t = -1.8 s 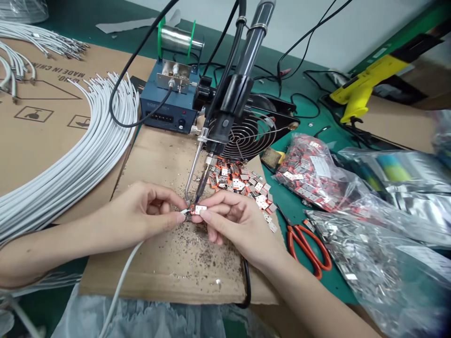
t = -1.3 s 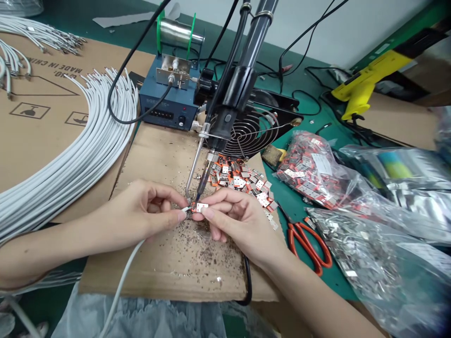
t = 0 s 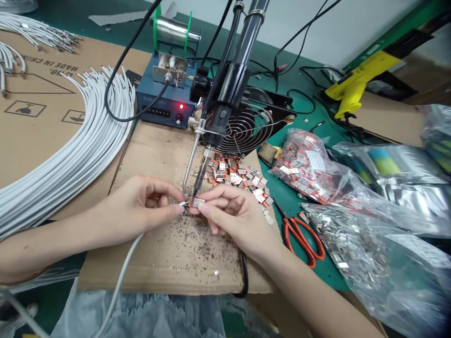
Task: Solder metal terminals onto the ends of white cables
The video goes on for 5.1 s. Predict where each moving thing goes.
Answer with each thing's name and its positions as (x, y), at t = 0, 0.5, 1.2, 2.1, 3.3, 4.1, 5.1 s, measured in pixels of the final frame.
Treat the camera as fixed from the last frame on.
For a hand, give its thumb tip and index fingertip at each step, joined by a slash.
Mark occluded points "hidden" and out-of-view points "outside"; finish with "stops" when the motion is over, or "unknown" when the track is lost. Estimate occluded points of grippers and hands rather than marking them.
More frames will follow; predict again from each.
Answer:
white cable: (125, 264) (125, 263) (118, 272) (120, 280) stops
left hand: (187, 210)/(184, 209) (186, 209)/(184, 210) (183, 205)/(175, 215) stops

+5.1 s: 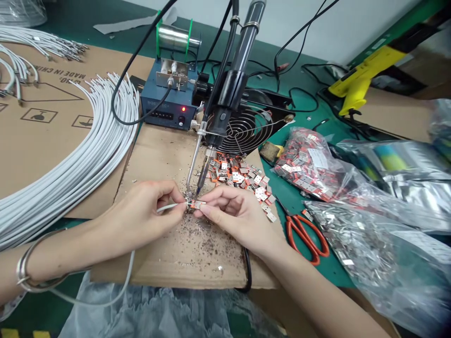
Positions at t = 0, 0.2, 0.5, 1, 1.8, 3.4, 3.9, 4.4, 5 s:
white cable: hidden hidden hidden hidden hidden hidden (2, 167) hidden outside
left hand: (183, 207)/(180, 214) (182, 207)/(179, 214) (182, 207)/(179, 212) (185, 206)/(181, 213) (185, 207)/(181, 212) (42, 207)/(40, 187) outside/(22, 183) unknown

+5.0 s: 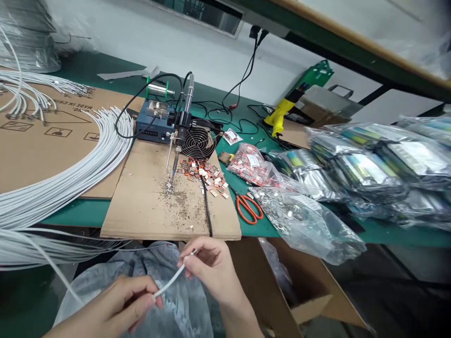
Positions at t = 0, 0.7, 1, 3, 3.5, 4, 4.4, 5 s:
white cable: (70, 288) (86, 273) (84, 275) hidden (54, 320) (70, 280) (71, 280) (78, 277)
left hand: (156, 298)/(156, 314) (157, 266)/(157, 289) (155, 267)/(151, 296) unknown
right hand: (179, 260)/(178, 258) (171, 253)/(167, 253) (156, 263)/(145, 266) (57, 291)/(15, 317) unknown

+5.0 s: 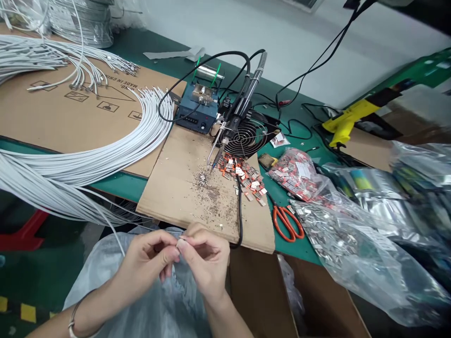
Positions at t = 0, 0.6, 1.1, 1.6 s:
white cable: (118, 242) (109, 246) (114, 243) (118, 225)
left hand: (185, 247)/(176, 258) (181, 270)/(168, 293) (178, 261)/(176, 279) (169, 247)/(174, 251)
right hand: (178, 242)/(182, 252) (180, 270)/(177, 276) (178, 257)/(182, 260) (176, 246)/(177, 249)

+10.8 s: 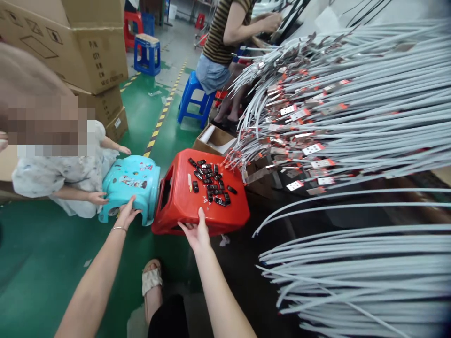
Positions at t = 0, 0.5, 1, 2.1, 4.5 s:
small turquoise plastic stool: (131, 186) (132, 193) (128, 195) (130, 199) hidden
left hand: (134, 198)/(135, 198) (131, 212)/(133, 212) (124, 216)/(125, 216) (118, 225)/(118, 226) unknown

